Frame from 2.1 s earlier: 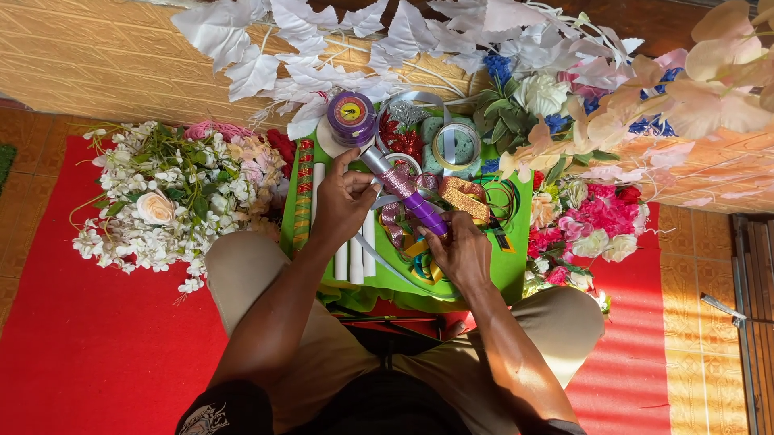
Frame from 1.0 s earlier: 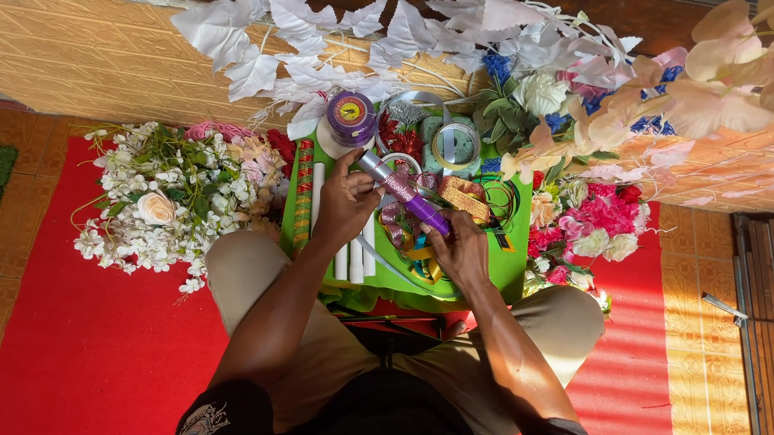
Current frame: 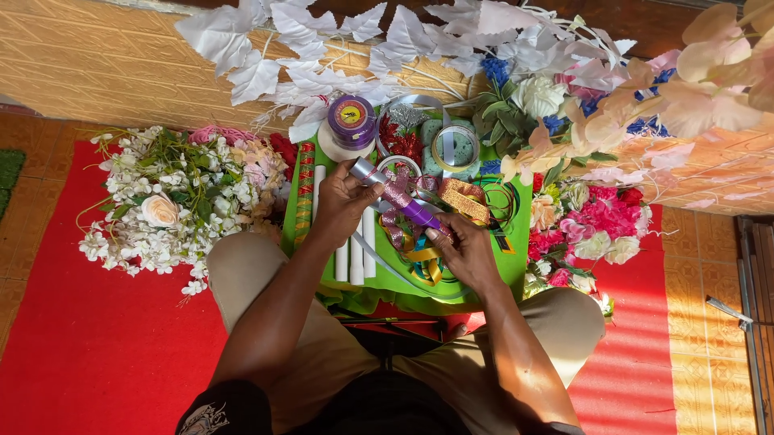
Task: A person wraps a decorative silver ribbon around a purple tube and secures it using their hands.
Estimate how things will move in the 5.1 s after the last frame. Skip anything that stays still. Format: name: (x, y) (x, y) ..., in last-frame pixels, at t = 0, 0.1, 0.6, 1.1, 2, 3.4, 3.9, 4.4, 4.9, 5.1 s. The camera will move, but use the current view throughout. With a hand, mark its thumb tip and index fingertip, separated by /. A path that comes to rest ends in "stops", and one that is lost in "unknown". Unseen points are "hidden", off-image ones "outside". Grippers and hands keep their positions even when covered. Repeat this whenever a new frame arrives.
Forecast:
silver satin ribbon: (369, 174) (371, 174) (370, 177) (370, 175) (366, 179) (371, 179) (373, 181) (373, 181) (382, 189) (380, 190)
left hand: (384, 186)/(370, 162) (387, 190)/(375, 165) (382, 185)/(374, 164) (382, 184)/(374, 166) (384, 185)/(378, 165) (387, 186)/(377, 165) (387, 191)/(380, 167) (388, 193)/(383, 168) (397, 208)/(395, 175) (398, 208)/(396, 178)
right hand: (429, 232)/(432, 223) (429, 231)/(427, 224) (429, 234)/(433, 219) (427, 235)/(431, 221) (428, 229)/(444, 218) (438, 226)/(450, 217) (424, 225)/(434, 213) (428, 225)/(441, 215) (423, 229)/(428, 202) (424, 227)/(428, 203)

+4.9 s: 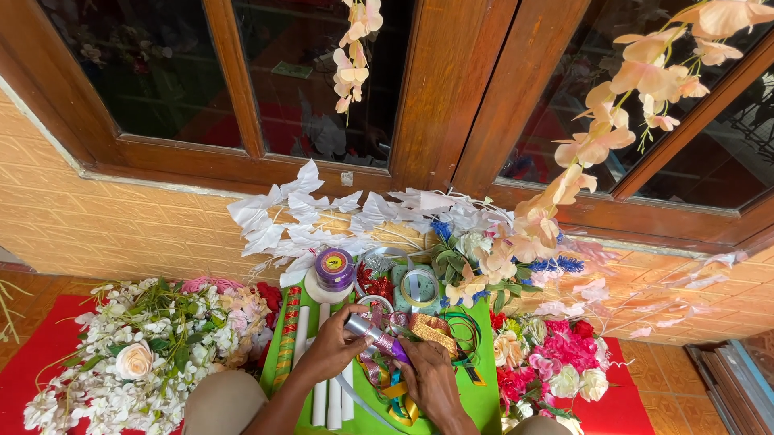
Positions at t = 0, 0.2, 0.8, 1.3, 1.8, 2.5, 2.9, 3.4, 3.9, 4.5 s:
tube wrapped in purple and pink ribbon: (389, 346) (388, 345) (389, 348) (389, 355) (375, 353) (382, 358) (382, 361) (385, 361) stops
silver satin ribbon: (359, 325) (358, 326) (363, 330) (363, 335) (371, 346) stops
left hand: (373, 340)/(370, 312) (373, 340)/(371, 315) (376, 343)/(375, 321) (370, 332)/(374, 321) (367, 327)/(375, 326) (373, 355)/(370, 332) (370, 358)/(368, 335) (370, 359)/(371, 333) (379, 358)/(379, 340) (379, 354)/(377, 336)
right hand: (396, 362)/(400, 336) (397, 360)/(399, 336) (398, 362)/(399, 341) (393, 371)/(397, 342) (387, 375)/(378, 349) (388, 376)/(381, 345) (390, 377)/(383, 348) (391, 377)/(384, 346) (393, 380)/(387, 349) (392, 371)/(387, 343)

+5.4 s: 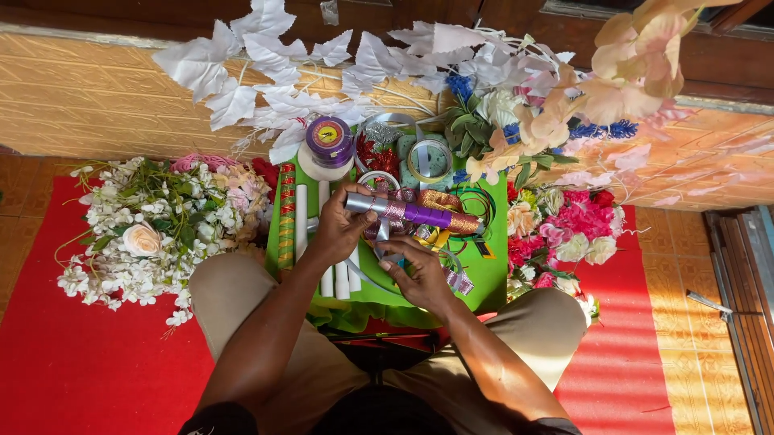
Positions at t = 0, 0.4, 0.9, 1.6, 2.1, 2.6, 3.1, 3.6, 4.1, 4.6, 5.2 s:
tube wrapped in purple and pink ribbon: (414, 213) (412, 215) (412, 219) (405, 228) (400, 225) (396, 220) (284, 167) (271, 173) (308, 183) (382, 224) (374, 205)
silver satin ribbon: (377, 214) (386, 216) (394, 214) (387, 214) (387, 210) (383, 199) (362, 175) (366, 168) (337, 155) (398, 202) (373, 174)
left hand: (378, 212)/(371, 194) (379, 213)/(373, 196) (381, 217)/(379, 198) (376, 218)/(371, 194) (386, 216)/(384, 190) (395, 211)/(387, 196) (271, 162)/(252, 152) (247, 156)/(233, 152) (304, 151)/(294, 142) (378, 194)/(381, 191) (348, 184)/(346, 188)
right hand: (382, 263)/(375, 247) (406, 245)/(405, 229) (422, 210)/(423, 205) (409, 194)/(407, 200) (399, 202)/(395, 210) (406, 191)/(404, 198) (454, 197)/(453, 184) (463, 202)/(473, 190) (425, 211)/(437, 179) (393, 239)/(378, 242) (454, 199)/(427, 199)

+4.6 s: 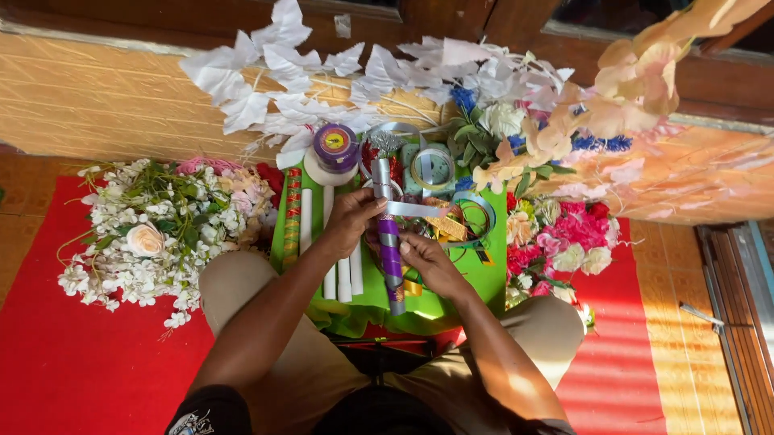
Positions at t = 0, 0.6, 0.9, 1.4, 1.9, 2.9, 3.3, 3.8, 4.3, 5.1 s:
tube wrapped in purple and pink ribbon: (388, 230) (380, 211) (380, 199) (412, 214) (420, 222) (389, 218) (381, 217) (371, 207) (384, 217) (377, 213)
silver satin ribbon: (404, 209) (380, 181) (367, 180) (384, 209) (384, 229) (395, 271) (393, 271) (379, 257) (377, 272) (372, 270)
copper-gold glitter ribbon: (446, 225) (446, 225) (446, 225) (446, 225) (446, 225) (446, 225) (446, 225) (437, 216) (440, 219) (410, 167)
left hand: (385, 201)/(387, 199) (355, 191)/(353, 194) (345, 198)/(349, 202) (374, 221)/(379, 222) (378, 234)/(400, 244) (388, 213)/(391, 208) (387, 213)/(387, 208) (378, 208)/(377, 201) (391, 220)/(394, 214) (382, 217)/(384, 211)
right hand: (399, 244)/(383, 247) (459, 208)/(432, 207) (449, 223)/(439, 241) (384, 242)/(391, 229) (394, 239)/(397, 227) (388, 257)/(397, 252) (384, 253)/(390, 243) (402, 236)/(398, 227) (398, 221)/(400, 199) (430, 167)/(424, 158)

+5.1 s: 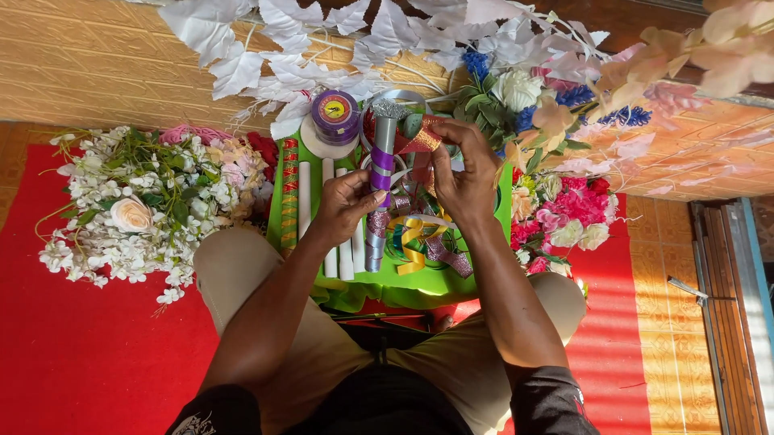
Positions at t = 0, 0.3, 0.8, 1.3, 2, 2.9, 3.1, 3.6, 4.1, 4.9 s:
tube wrapped in purple and pink ribbon: (380, 187) (373, 184) (360, 176) (356, 167) (370, 162) (367, 172) (361, 171) (333, 160) (318, 152) (319, 152)
silver satin ribbon: (375, 248) (374, 245) (383, 230) (383, 213) (386, 205) (388, 216) (389, 217) (396, 207) (415, 208) (409, 197)
copper-gold glitter ribbon: (422, 138) (404, 138) (452, 195) stops
left hand: (385, 192)/(387, 185) (378, 190)/(379, 180) (364, 172)/(365, 164) (362, 171)/(360, 165) (355, 174)/(365, 180) (391, 197)/(387, 194) (385, 193)/(383, 193) (360, 174)/(365, 168) (339, 171)/(341, 162) (343, 175)/(347, 165)
right hand: (441, 138)/(435, 128) (422, 141)/(415, 142) (397, 194)/(392, 182) (378, 223)/(374, 205) (392, 215)/(381, 203) (393, 217)/(382, 202) (395, 213)/(381, 197) (410, 204)/(393, 199) (438, 191)/(420, 200) (425, 211)/(423, 181)

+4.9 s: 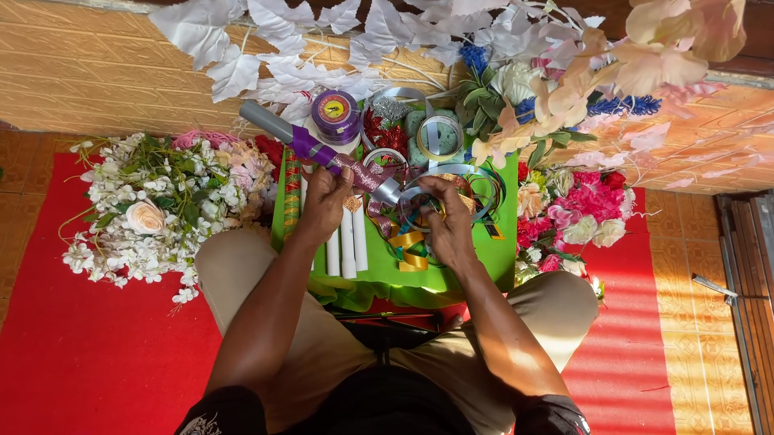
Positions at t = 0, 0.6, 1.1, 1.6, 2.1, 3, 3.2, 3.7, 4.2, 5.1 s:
tube wrapped in purple and pink ribbon: (322, 153) (337, 160) (316, 154) (318, 153) (329, 160) (325, 159) (318, 157) (333, 159) (353, 161) (355, 166)
silver satin ribbon: (409, 196) (398, 209) (402, 213) (421, 203) (391, 231) (389, 250) (389, 240) (404, 179) (418, 176) (418, 176)
left hand: (345, 175)/(350, 166) (361, 184)/(367, 173) (339, 176)/(345, 166) (337, 168)/(346, 162) (343, 174)/(353, 171) (338, 173)/(347, 168) (333, 172)/(342, 167) (351, 180)/(360, 174) (370, 187)/(374, 166) (364, 186)/(374, 173)
right hand: (426, 209)/(423, 179) (412, 203)/(408, 204) (412, 218)/(408, 222) (450, 184)/(450, 181) (396, 221)/(394, 206) (388, 225)/(383, 226) (393, 227)/(386, 227) (422, 197)/(424, 179) (389, 220)/(391, 191) (395, 220)/(384, 202)

